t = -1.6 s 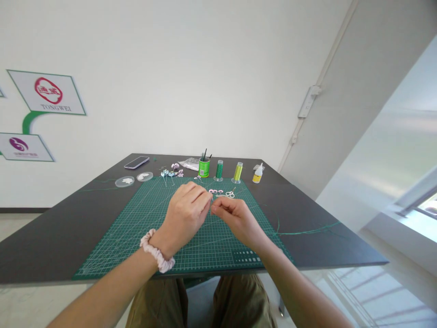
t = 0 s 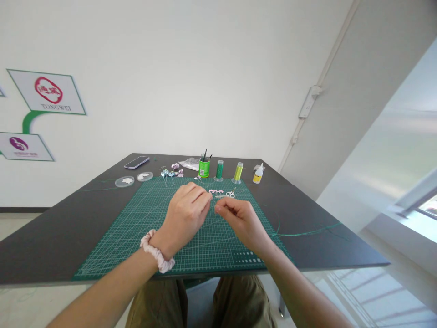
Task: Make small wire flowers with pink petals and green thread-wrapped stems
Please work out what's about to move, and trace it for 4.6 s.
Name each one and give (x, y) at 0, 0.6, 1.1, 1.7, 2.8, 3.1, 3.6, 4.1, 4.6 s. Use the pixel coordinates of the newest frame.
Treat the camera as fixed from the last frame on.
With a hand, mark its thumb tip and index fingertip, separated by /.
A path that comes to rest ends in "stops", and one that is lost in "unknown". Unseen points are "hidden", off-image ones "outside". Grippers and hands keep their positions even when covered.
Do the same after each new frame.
wire flower with pink petals: (212, 196) (214, 201) (214, 198) (215, 197) (214, 196) (213, 196) (213, 197) (215, 200) (195, 229)
long green thread strand: (290, 235) (306, 234) (297, 234) (293, 235) (295, 235) stops
left hand: (210, 197)/(210, 205) (212, 202)/(212, 208) (210, 198)/(213, 204) (212, 198)/(212, 206) (210, 197)/(209, 202) (209, 196)/(209, 202) (208, 197)/(209, 204) (210, 199)/(212, 206) (217, 207)/(221, 208)
right hand: (216, 206)/(220, 219) (220, 190)/(225, 201) (215, 201)/(220, 210) (219, 208)/(223, 222) (225, 200)/(228, 216) (224, 202)/(225, 214) (227, 199)/(226, 211) (220, 199)/(220, 206) (220, 199)/(221, 206)

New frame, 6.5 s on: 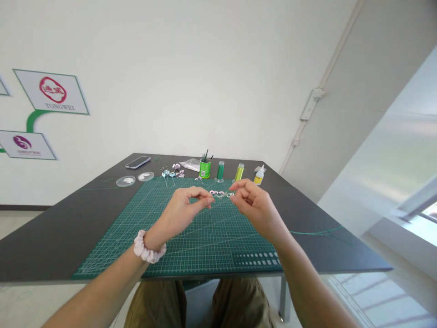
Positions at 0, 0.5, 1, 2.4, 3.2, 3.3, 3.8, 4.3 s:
wire flower with pink petals: (214, 198) (192, 220) (194, 220) (190, 224) (193, 229) (193, 231) (193, 235) (194, 228)
left hand: (213, 199)/(213, 207) (216, 199)/(215, 204) (218, 198)/(218, 205) (216, 201)/(213, 211) (220, 205)/(218, 214) (221, 208)/(219, 216) (220, 208)/(217, 215) (215, 199)/(212, 208)
right hand: (230, 196)/(231, 194) (230, 198)/(233, 198) (224, 202)/(218, 204) (234, 197)/(233, 198) (226, 196)/(221, 200) (226, 196)/(219, 199) (228, 199)/(218, 204) (228, 203)/(223, 210)

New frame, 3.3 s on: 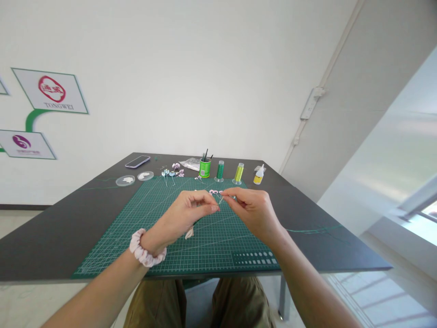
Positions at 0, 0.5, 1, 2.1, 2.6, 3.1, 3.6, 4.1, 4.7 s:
wire flower with pink petals: (191, 231) (191, 235) (192, 228) (220, 205) (224, 208) (213, 192) (214, 192) (216, 202) (214, 192)
long green thread strand: (299, 231) (298, 232) (300, 232) (318, 232) (326, 232) (300, 235) (295, 235) (321, 235) (299, 235)
left hand: (220, 208)/(218, 216) (218, 208)/(215, 215) (213, 199)/(210, 207) (215, 205)/(220, 210) (216, 206)/(222, 210) (209, 194)/(213, 199) (210, 193)/(211, 200) (211, 203)/(215, 207) (210, 192)/(211, 198)
right hand: (225, 196)/(218, 199) (226, 198)/(216, 203) (226, 203)/(221, 210) (223, 195)/(222, 205) (221, 193)/(233, 200) (216, 202)/(222, 214) (218, 207)/(230, 224) (221, 184)/(226, 196) (215, 200)/(218, 209)

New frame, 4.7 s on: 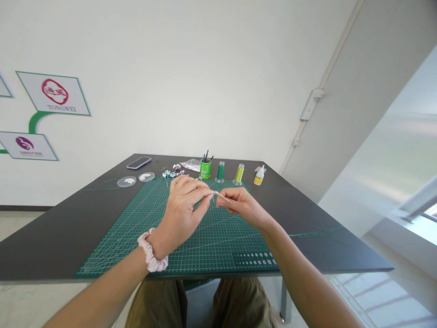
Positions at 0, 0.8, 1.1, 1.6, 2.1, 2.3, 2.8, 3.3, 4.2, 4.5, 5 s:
wire flower with pink petals: (215, 192) (216, 198) (219, 203) (215, 196) (216, 196) (218, 202) (216, 200) (214, 194) (215, 201) (213, 195) (215, 197)
long green thread strand: (299, 234) (301, 231) (307, 232) (298, 236) (296, 234) (306, 233) (301, 236) (290, 236) (308, 235) (295, 236) (293, 233)
left hand: (211, 193)/(213, 199) (213, 199)/(214, 203) (214, 203)/(217, 208) (212, 196)/(214, 204) (213, 198)/(215, 204) (214, 202)/(217, 207) (212, 199)/(215, 205) (210, 195)/(211, 200) (210, 201)/(214, 206) (208, 195)/(211, 200) (210, 198)/(213, 203)
right hand: (216, 200)/(220, 210) (226, 188)/(225, 199) (220, 185)/(225, 195) (214, 205)/(218, 215) (220, 208)/(228, 225) (224, 195)/(228, 209) (215, 199)/(220, 208) (217, 210)/(225, 224) (217, 192)/(223, 202) (214, 205)/(220, 217) (220, 206)/(226, 221)

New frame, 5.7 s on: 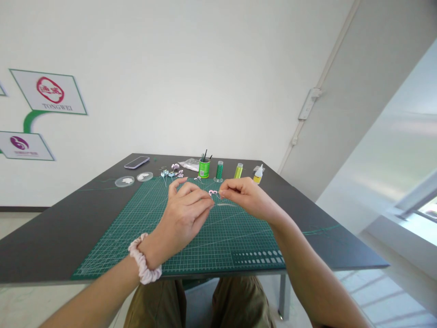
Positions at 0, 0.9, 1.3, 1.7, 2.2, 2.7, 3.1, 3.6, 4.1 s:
wire flower with pink petals: (217, 204) (216, 195) (218, 200) (220, 205) (216, 196) (218, 198) (220, 202) (218, 200) (218, 197)
long green thread strand: (311, 231) (291, 235) (304, 230) (317, 230) (297, 233) (292, 233) (307, 229) (300, 231) (291, 231)
right hand: (220, 192)/(226, 202) (218, 212)/(222, 226) (224, 198)/(227, 213) (219, 193)/(225, 204) (215, 206)/(219, 217) (222, 206)/(227, 222) (223, 192)/(228, 206) (214, 203)/(220, 211) (217, 208)/(226, 222)

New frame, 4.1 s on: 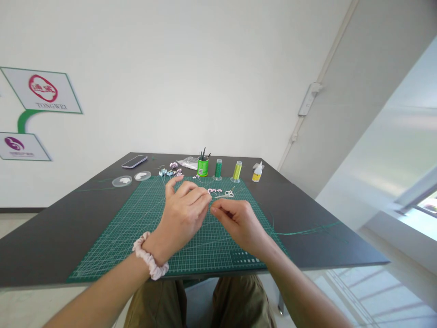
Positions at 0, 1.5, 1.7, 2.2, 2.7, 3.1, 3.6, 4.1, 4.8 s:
long green thread strand: (290, 233) (289, 234) (290, 235) (315, 232) (299, 235) (292, 235) (310, 234) (293, 236) (303, 233)
right hand: (212, 209)/(222, 224) (210, 208)/(217, 220) (215, 207)/(221, 222) (216, 194)/(223, 205) (211, 208)/(215, 219) (214, 205)/(224, 219) (212, 197)/(218, 207) (210, 206)/(213, 217) (217, 204)/(222, 217)

